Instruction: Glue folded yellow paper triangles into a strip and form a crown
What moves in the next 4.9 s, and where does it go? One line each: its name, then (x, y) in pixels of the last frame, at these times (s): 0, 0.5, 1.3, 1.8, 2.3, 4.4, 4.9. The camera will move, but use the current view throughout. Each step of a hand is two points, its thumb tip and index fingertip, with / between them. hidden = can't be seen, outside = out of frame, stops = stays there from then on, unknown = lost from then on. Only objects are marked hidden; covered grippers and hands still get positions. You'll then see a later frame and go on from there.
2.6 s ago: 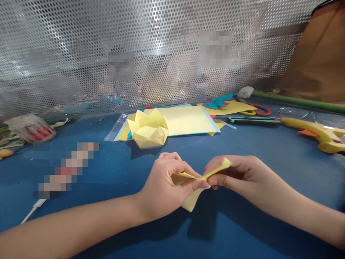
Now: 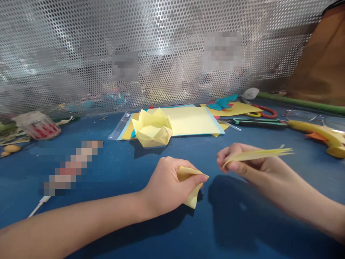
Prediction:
stack of small yellow paper sheets: (191, 187) (191, 186) (177, 153) (187, 166) (184, 191) (175, 187) (174, 185)
yellow paper offcut bundle: (256, 154) (252, 111) (229, 114) stops
left hand: (209, 178)/(205, 189) (214, 177)/(208, 185) (173, 136)/(168, 140) (175, 154)/(173, 136) (168, 186)/(173, 184) unknown
right hand: (222, 162)/(228, 174) (233, 114)/(231, 117) (188, 103)/(182, 106) (185, 156)/(173, 151) (186, 169)/(171, 174) (178, 189)/(186, 204) (177, 187)/(173, 195)

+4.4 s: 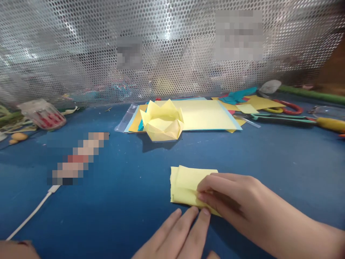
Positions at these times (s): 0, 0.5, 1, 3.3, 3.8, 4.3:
right hand: (198, 190)/(207, 207) (197, 188)/(191, 197) (199, 183)/(194, 192) (232, 204)/(218, 202) (227, 187)/(215, 197) (235, 198)/(213, 193)

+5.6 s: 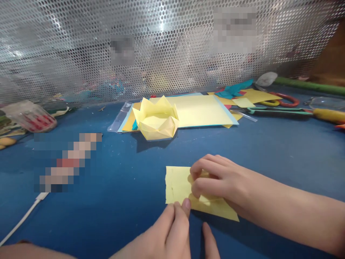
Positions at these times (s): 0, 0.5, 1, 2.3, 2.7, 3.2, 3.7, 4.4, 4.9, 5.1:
single small yellow paper sheet: hidden (204, 189) (204, 189) (215, 201) (205, 202) (199, 197) (203, 191) stops
right hand: (208, 188)/(198, 201) (196, 196)/(184, 182) (224, 188)/(204, 178) (219, 174)/(214, 182) (219, 188)/(209, 192) (205, 217)/(212, 226) (199, 206)/(207, 218) (197, 202)/(215, 218) (204, 206)/(222, 220) (214, 205)/(218, 210)

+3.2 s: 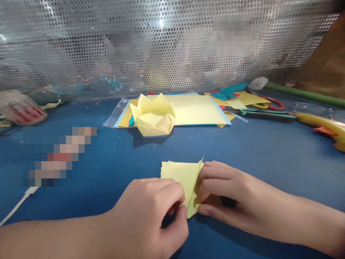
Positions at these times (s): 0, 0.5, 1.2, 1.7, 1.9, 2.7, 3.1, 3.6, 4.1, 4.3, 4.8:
single small yellow paper sheet: (193, 189) (196, 184) (195, 185) (196, 185) (197, 186) (223, 214) (226, 216) (225, 219) (227, 222) stops
left hand: (172, 205)/(172, 218) (177, 211)/(192, 218) (179, 223)/(185, 223) (181, 226)/(188, 220) (180, 228)/(192, 214) (183, 221)/(194, 200) (191, 217)/(200, 208) (191, 219)/(195, 211) (191, 219)/(193, 209) (185, 213)/(194, 210) (185, 217)/(193, 211)
right hand: (197, 206)/(204, 214) (192, 197)/(199, 208) (191, 194)/(207, 208) (197, 197)/(213, 210) (206, 196)/(210, 200) (199, 193)/(200, 206) (203, 185)/(192, 179) (209, 194)/(207, 206) (220, 211)/(208, 219) (218, 210)/(211, 219) (218, 206)/(208, 214)

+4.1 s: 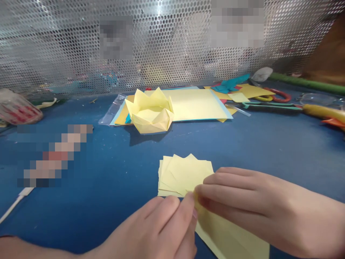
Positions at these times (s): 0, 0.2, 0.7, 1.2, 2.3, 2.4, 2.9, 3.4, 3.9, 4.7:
single small yellow paper sheet: (227, 226) (229, 227) (230, 225) (232, 224) (211, 180) (211, 180) (206, 179) (206, 179) (204, 180) (202, 183)
left hand: (188, 223)/(191, 210) (181, 217)/(192, 212) (182, 220)/(191, 212) (183, 223)/(193, 212) (195, 228)/(200, 205) (195, 229)/(199, 205) (207, 245)/(197, 202) (208, 246)/(208, 195) (208, 248)/(208, 194) (203, 256)/(208, 203)
right hand: (220, 215)/(208, 221) (218, 213)/(210, 221) (217, 209)/(208, 216) (225, 207)/(215, 214) unknown

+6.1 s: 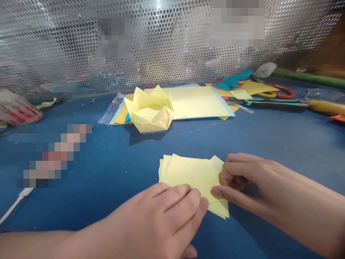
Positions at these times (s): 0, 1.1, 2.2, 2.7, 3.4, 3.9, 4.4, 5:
single small yellow paper sheet: (206, 183) (206, 183) (233, 209) (229, 204) (233, 207) (239, 211) (239, 211) (243, 213)
left hand: (203, 236)/(206, 204) (205, 253)/(203, 204) (200, 236)/(199, 202) (195, 223)/(195, 200) (200, 224)/(199, 202) (198, 223)/(194, 206) (199, 239)/(221, 225) (203, 246)/(211, 210)
right hand: (208, 181)/(231, 194) (204, 182)/(236, 196) (204, 189)/(200, 189) (210, 193)/(202, 198) (220, 201)/(210, 210) (219, 197)/(211, 199) (227, 207)/(220, 210) (230, 209)/(232, 212)

